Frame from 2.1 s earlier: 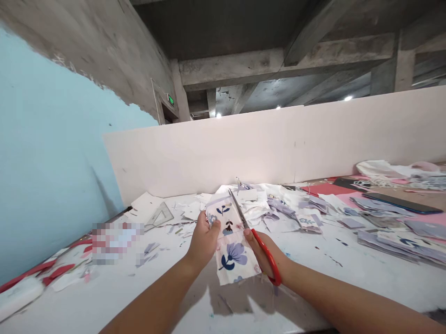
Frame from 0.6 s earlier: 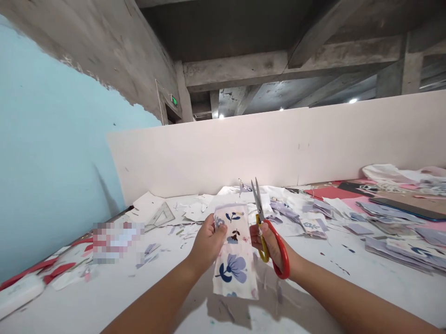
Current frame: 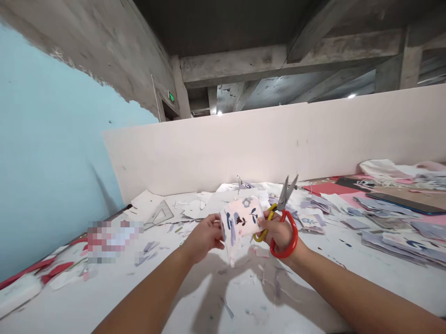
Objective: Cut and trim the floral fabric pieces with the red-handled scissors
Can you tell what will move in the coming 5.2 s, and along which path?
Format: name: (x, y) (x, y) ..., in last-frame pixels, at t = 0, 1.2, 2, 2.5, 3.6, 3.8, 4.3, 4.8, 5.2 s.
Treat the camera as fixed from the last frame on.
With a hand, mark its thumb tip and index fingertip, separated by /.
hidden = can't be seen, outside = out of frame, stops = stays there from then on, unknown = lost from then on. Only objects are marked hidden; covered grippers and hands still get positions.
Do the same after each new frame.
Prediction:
red and yellow handled scissors: (281, 220) (266, 229) (253, 242) stops
floral fabric piece: (241, 225) (220, 217) (192, 211) (198, 212) (198, 214) (198, 214) (200, 214) (203, 216) (205, 216)
left hand: (236, 239)/(237, 225) (233, 229)/(236, 241) (212, 208)/(218, 220) (220, 212)/(225, 228) (219, 212)/(226, 230) (221, 214)/(226, 232) (223, 214)/(227, 234) (226, 217)/(230, 239) (228, 219)/(231, 240)
right hand: (255, 218)/(265, 215) (245, 234)/(251, 236) (243, 238)/(244, 252) (244, 233)/(241, 250) (244, 233)/(248, 253) (245, 236)/(249, 255) (242, 232)/(252, 254) (247, 230)/(248, 254) (246, 231)/(249, 254)

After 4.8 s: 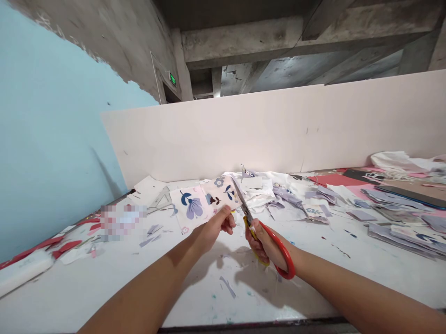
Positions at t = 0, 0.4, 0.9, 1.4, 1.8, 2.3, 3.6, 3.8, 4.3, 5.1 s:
floral fabric piece: (207, 201) (208, 202) (212, 203) (214, 202) (216, 203) (218, 203) stops
left hand: (231, 204)/(234, 225) (232, 205)/(235, 226) (236, 208)/(237, 229) (237, 211)/(238, 232) (239, 212)/(241, 235) (239, 214)/(241, 235) (237, 211)/(239, 232) (237, 212)/(239, 233) (239, 215)/(240, 238) (241, 214)/(240, 238)

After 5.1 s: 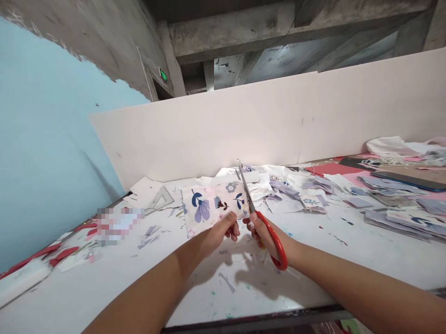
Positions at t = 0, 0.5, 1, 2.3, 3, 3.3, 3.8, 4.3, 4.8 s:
red and yellow handled scissors: (259, 220) (261, 217) (261, 217) hidden (277, 202) (276, 201) (275, 202) (278, 203) (285, 198)
floral fabric piece: (215, 203) (216, 204) (215, 203) (239, 237) (232, 210) (229, 208) (228, 206) (229, 205) (236, 199)
left hand: (237, 210)/(237, 235) (233, 214)/(237, 237) (232, 211)/(237, 235) (227, 205)/(231, 202) (215, 198)/(210, 197) (212, 195)/(206, 194) (211, 194)/(205, 194) (211, 195)/(206, 194) (215, 199)/(215, 197)

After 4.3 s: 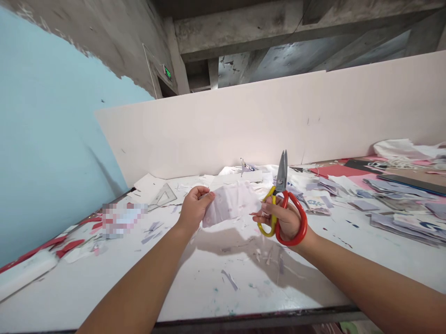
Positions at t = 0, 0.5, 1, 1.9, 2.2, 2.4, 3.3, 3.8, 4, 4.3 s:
red and yellow handled scissors: (282, 202) (289, 198) (281, 200) (273, 207) stops
floral fabric piece: (232, 203) (239, 198) (235, 200) (241, 212) (242, 213) (243, 215) (244, 213) (245, 211) (246, 211) (240, 207)
left hand: (215, 193)/(209, 192) (219, 197)/(218, 195) (215, 203)/(211, 190) (246, 225)/(247, 216) (242, 220)/(247, 217) (247, 226)/(247, 223) (242, 225)/(248, 227) (237, 222)/(251, 221) (235, 220)/(244, 222) (228, 211)/(236, 211)
right hand: (259, 205)/(270, 206) (266, 199)/(279, 199) (259, 204)/(271, 203) (252, 215)/(261, 213) (250, 222)/(261, 215) (250, 224)/(258, 215) (251, 215)/(258, 215) (252, 217)/(261, 211) (251, 218)/(260, 211) (254, 208)/(259, 214)

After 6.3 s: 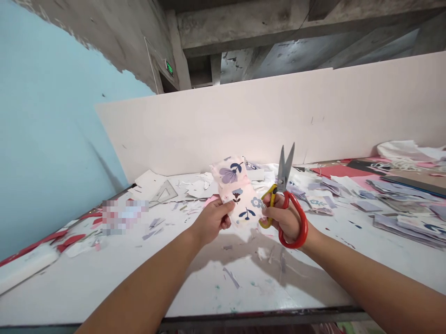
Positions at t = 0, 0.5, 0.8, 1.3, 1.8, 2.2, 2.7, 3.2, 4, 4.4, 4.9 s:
red and yellow handled scissors: (284, 199) (278, 207) (277, 208) (270, 214) (266, 218) stops
floral fabric piece: (238, 192) (241, 190) (238, 190) (220, 176) (211, 163) (215, 164) (220, 165) (220, 166) (222, 170) (222, 171) (228, 175)
left hand: (236, 204)/(233, 216) (249, 214)/(250, 225) (245, 213)/(244, 223) (236, 196)/(236, 206) (232, 180)/(234, 188) (234, 181)/(236, 188) (237, 184)/(239, 192) (238, 184)/(240, 192) (241, 190)/(247, 203) (241, 189)/(248, 203) (244, 196)/(249, 207)
right hand: (261, 210)/(268, 202) (253, 215)/(264, 208) (255, 215)/(261, 209) (254, 215)/(256, 221) (261, 211)/(258, 232) (258, 215)/(255, 232) (257, 212)/(254, 231) (256, 212)/(259, 231) (262, 211)/(262, 233) (258, 212)/(264, 234) (259, 210)/(262, 231)

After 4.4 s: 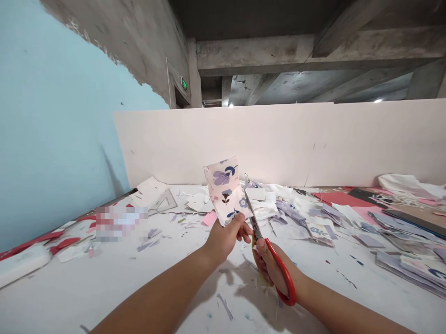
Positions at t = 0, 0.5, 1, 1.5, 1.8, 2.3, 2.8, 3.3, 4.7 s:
red and yellow handled scissors: (263, 245) (266, 245) (265, 244) (264, 244) (265, 243) (267, 240) (278, 230) (282, 229) (276, 233)
floral fabric piece: (226, 191) (231, 195) (233, 198) (230, 200) (233, 203) (233, 207) (251, 214) (240, 221) (237, 225)
left hand: (244, 211)/(249, 226) (245, 218)/(250, 231) (245, 222)/(249, 235) (248, 224)/(250, 238) (247, 229)/(251, 244) (245, 228)/(249, 241) (250, 238)/(252, 250) (244, 231)/(242, 243) unknown
right hand: (258, 237)/(263, 261) (260, 236)/(261, 257) (262, 234)/(260, 256) (260, 235)/(261, 258) (257, 234)/(261, 257) (261, 230)/(259, 252) (256, 236)/(263, 239) (261, 232)/(266, 232) (261, 241)/(267, 240)

